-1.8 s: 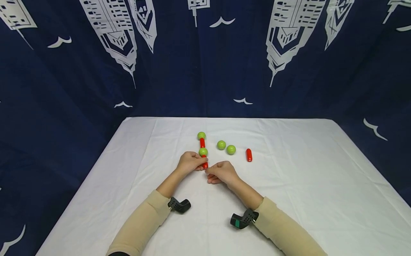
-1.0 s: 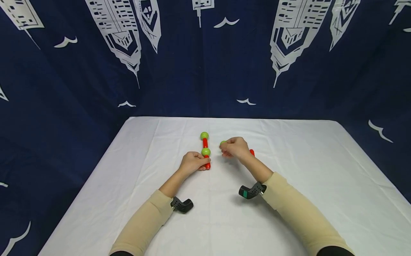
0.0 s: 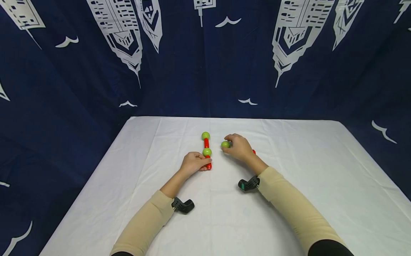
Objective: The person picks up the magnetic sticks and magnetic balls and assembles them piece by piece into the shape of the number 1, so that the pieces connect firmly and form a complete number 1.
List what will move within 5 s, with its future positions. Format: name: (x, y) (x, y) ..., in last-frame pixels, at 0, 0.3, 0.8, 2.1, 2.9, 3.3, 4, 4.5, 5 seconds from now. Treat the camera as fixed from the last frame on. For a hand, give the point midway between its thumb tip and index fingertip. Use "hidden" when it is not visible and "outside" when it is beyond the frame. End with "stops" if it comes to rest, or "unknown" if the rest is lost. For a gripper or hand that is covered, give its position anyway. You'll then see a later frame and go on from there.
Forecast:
green magnetic ball: (225, 145) (226, 145) (225, 143) (217, 152) (212, 168) (211, 172) stops
right hand: (228, 143) (229, 145) (228, 143) (221, 153) (216, 169) (215, 173) stops

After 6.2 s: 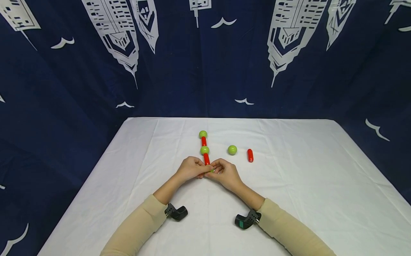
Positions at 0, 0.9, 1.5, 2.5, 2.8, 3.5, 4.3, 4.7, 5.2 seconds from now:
right hand: (212, 171) (215, 168) (216, 167) (234, 158) (242, 153) (255, 148) (255, 154) (255, 153) (252, 149)

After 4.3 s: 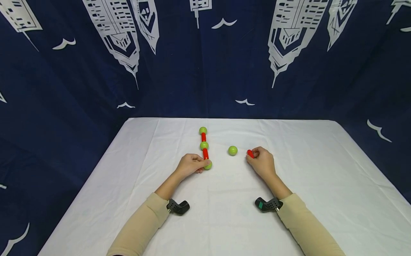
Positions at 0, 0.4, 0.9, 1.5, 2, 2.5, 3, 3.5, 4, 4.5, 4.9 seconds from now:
red magnetic stick: (251, 154) (251, 153) (248, 150) (238, 152) (228, 159) (222, 167) (217, 173) (213, 176) (210, 174) stops
right hand: (255, 154) (256, 154) (253, 149) (242, 151) (233, 158) (226, 165) (220, 172) (216, 175) (215, 174) (214, 178) (213, 178)

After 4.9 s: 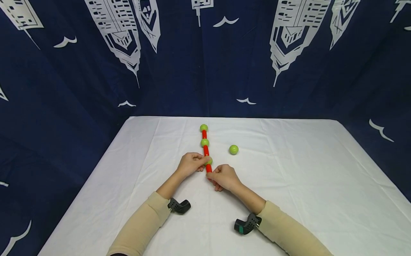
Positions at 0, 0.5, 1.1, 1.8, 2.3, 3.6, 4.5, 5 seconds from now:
right hand: (214, 177) (214, 175) (214, 175) (214, 174) (214, 174) (228, 159) (241, 147) (238, 149)

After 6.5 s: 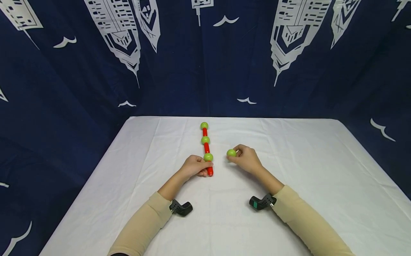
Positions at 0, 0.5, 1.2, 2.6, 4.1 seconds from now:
green magnetic ball: (231, 154) (227, 159) (220, 169) (213, 179) hidden
right hand: (235, 155) (230, 161) (223, 171) (216, 182) unknown

